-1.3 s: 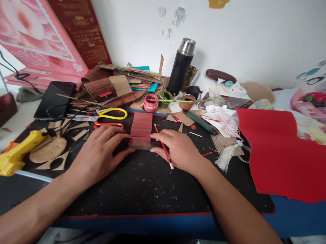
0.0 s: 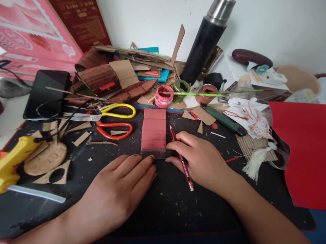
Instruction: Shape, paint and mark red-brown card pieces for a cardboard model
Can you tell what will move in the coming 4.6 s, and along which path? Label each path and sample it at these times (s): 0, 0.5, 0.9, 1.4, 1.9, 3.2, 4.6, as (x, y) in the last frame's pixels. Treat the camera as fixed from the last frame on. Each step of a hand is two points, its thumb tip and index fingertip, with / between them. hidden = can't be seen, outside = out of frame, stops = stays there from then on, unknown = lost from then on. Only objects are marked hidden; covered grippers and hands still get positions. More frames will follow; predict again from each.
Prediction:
left hand: (146, 178)/(154, 171) (146, 174)/(154, 170) (145, 174)/(153, 170) (147, 172)/(153, 169) (146, 172)/(153, 168) (144, 165)/(150, 162) (144, 164)/(149, 162)

